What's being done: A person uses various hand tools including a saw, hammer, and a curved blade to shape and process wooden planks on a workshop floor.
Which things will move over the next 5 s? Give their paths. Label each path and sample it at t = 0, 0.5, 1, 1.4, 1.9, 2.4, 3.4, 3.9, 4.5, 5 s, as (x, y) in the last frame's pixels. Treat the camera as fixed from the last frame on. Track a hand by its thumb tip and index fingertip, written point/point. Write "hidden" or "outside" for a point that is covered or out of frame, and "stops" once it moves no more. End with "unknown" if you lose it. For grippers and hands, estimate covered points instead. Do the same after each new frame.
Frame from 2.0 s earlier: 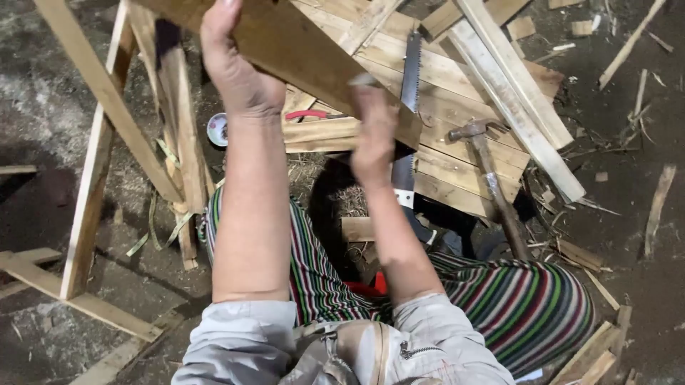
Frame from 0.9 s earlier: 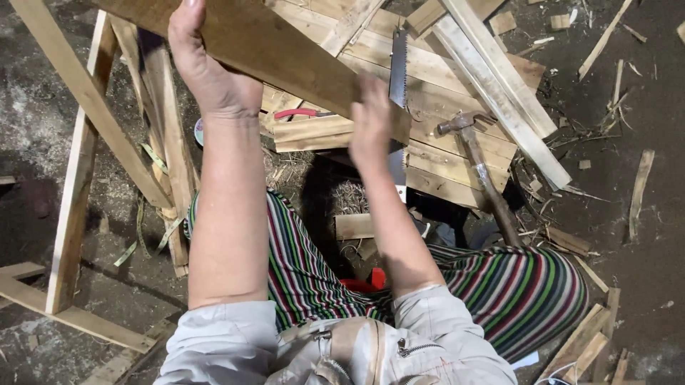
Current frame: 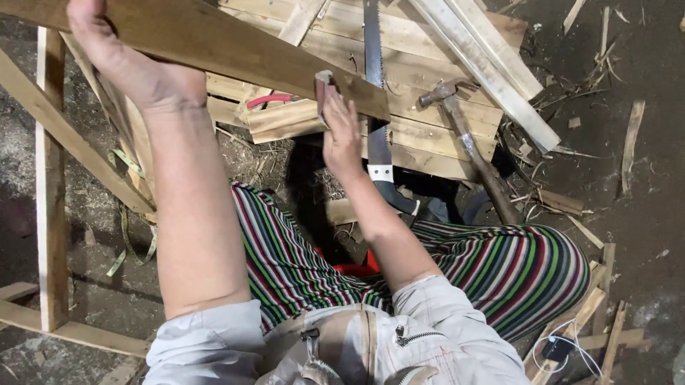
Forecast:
wide brown wooden plank: (198, 37) (202, 44) (207, 47) (203, 45) (207, 47) (201, 36) (203, 49) (222, 44) (216, 38) (216, 44)
folded reddish sandpaper: (324, 91) (337, 88) (412, 125) (422, 124) (406, 131) (408, 124) (279, 74) (285, 82) (429, 108) (417, 137)
left hand: (90, 5)/outside (70, 6)/outside (66, 6)/outside (58, 11)/outside (55, 33)/outside (44, 24)/outside (98, 13)/outside (121, 11)/outside (96, 4)/outside (108, 14)/outside
right hand: (335, 122)/(321, 91) (338, 117)/(329, 87) (407, 130)/(420, 119) (393, 113)/(393, 108) (424, 102)/(422, 105) (391, 135)/(415, 122) (316, 94)/(300, 69) (317, 111)/(299, 83) (414, 112)/(430, 92) (362, 89)/(362, 78)

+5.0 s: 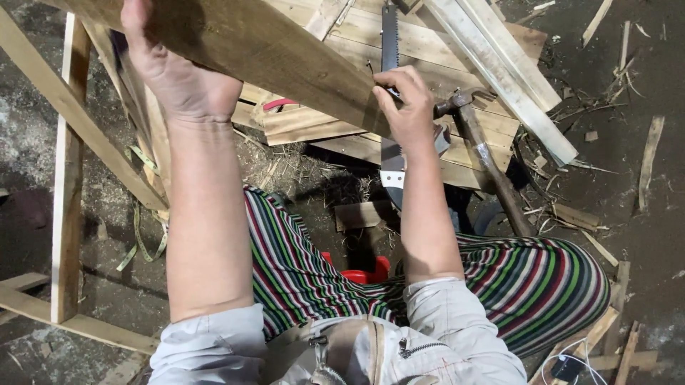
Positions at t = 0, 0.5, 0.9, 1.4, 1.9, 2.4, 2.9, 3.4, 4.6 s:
wide brown wooden plank: (236, 41) (238, 41) (240, 42) (238, 42) (239, 43) (236, 45) (243, 43) (243, 45) (251, 50)
left hand: (134, 9)/outside (143, 12)/outside (145, 13)/outside (149, 13)/outside (151, 11)/outside (151, 11)/outside (149, 11)/outside (148, 5)/outside (150, 2)/outside
right hand: (376, 90)/(377, 79) (381, 81)/(382, 81) (386, 85)/(383, 82) (385, 80)/(380, 77) (384, 80)/(382, 77) (441, 84)/(439, 84) (405, 106)/(408, 98) (428, 100)/(428, 100) (508, 106)/(497, 102)

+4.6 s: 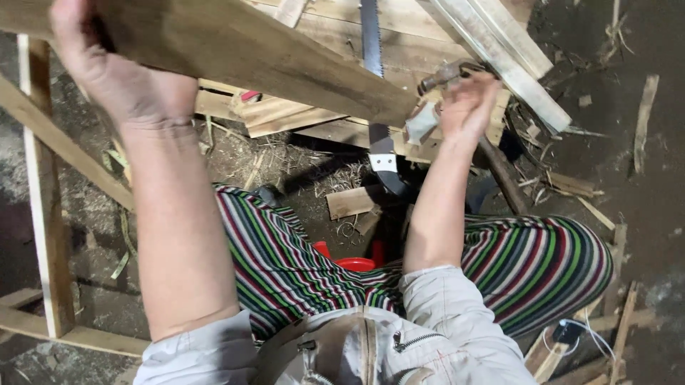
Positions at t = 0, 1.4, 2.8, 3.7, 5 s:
wide brown wooden plank: (209, 43) (183, 50) (193, 47) (263, 25) (231, 48)
folded reddish sandpaper: (422, 123) (364, 103) (410, 102) (389, 94) (342, 154)
left hand: outside (76, 16)/outside (111, 41)/outside (296, 46)/(281, 23) (197, 31)/outside
right hand: (499, 82)/(487, 78) (379, 117)/(365, 95) (414, 113)/(411, 89) (378, 101)/(386, 66) (348, 136)/(341, 102)

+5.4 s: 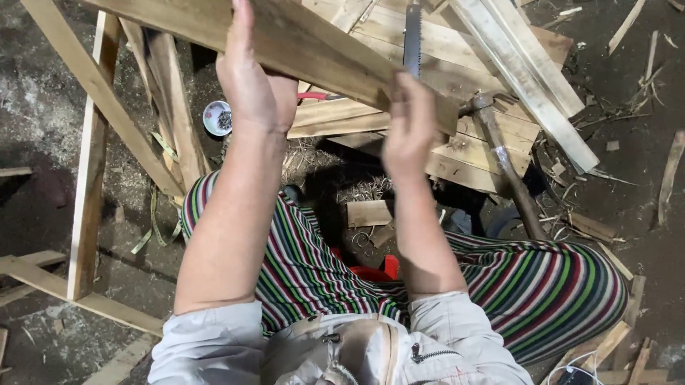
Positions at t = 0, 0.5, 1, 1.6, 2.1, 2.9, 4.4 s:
wide brown wooden plank: (268, 41) (251, 38) (246, 34) (235, 30) (237, 47) (343, 21) (120, 80)
folded reddish sandpaper: (398, 91) (422, 117) (411, 102) (404, 111) (376, 100) (403, 113) (424, 142)
left hand: (237, 10)/outside (202, 10)/outside (215, 15)/outside (221, 14)/outside (181, 37)/outside (398, 67)/(373, 10) (173, 101)/(105, 104)
right hand: (398, 101)/(401, 73) (424, 135)/(422, 112) (410, 110)/(406, 87) (409, 107)/(400, 98) (390, 134)/(372, 96) (407, 120)/(398, 83) (431, 147)/(427, 129)

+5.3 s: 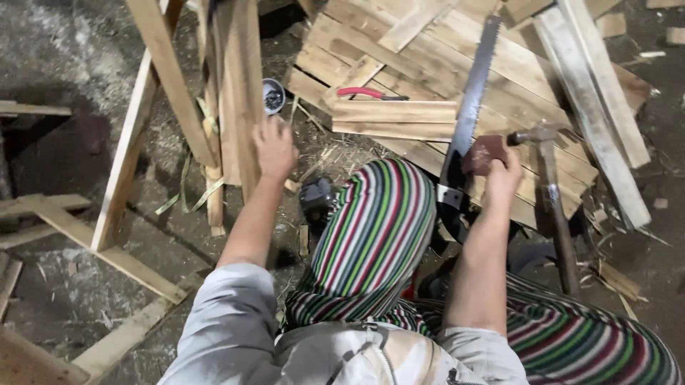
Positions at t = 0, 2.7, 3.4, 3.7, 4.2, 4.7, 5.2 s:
wide brown wooden plank: (244, 91) (257, 62) stops
folded reddish sandpaper: (485, 154) (495, 143) (460, 148) (459, 150) (457, 151) (478, 155) (459, 160)
pale rough wooden plank: (412, 24) (432, 9) (436, 26) (438, 30) (413, 42) (424, 68) (425, 69)
left hand: (290, 147)/(287, 127) outside outside outside outside outside outside
right hand: (491, 164)/(495, 141) (495, 147)/(514, 137) (469, 143)/(487, 134) (469, 141)/(491, 132) (478, 137)/(482, 129) (469, 116)/(438, 108) (468, 145)/(484, 136)

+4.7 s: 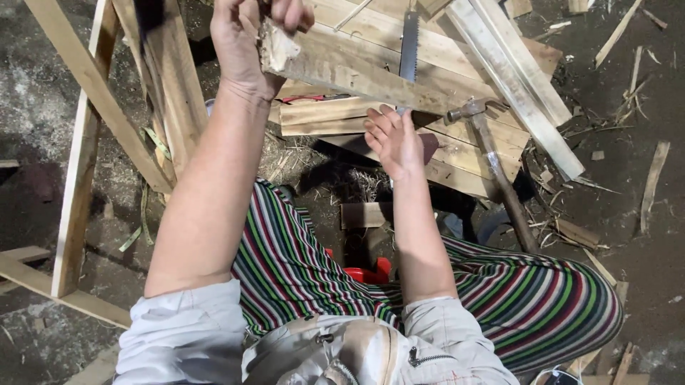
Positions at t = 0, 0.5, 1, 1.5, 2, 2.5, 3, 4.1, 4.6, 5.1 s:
folded reddish sandpaper: (426, 147) (414, 154) (403, 156) (382, 81) (429, 111) (428, 136) (438, 140) stops
pale rough wooden plank: (353, 73) (356, 75) (351, 74) (358, 76) (339, 76) (360, 55) (370, 53) (388, 53) hidden hidden
dark curved blade: (491, 225) (491, 225) (491, 225) (491, 225) (491, 225) (491, 225) (491, 225) (491, 225) (480, 250) (472, 268)
left hand: outside/(270, 5) outside outside/(286, 6) (278, 3)/(295, 4) (256, 2)/(268, 12) (293, 14)/outside (314, 23)/(306, 9) (325, 11)/outside unknown
right hand: (410, 112)/(383, 108) (419, 139)/(433, 128) (418, 155)/(425, 147) (381, 98)/(392, 59) (427, 127)/(424, 102) (417, 145)/(445, 113) (389, 138)/(395, 123) (414, 173)/(416, 141) (564, 315)/(583, 315) (461, 305)/(481, 296)

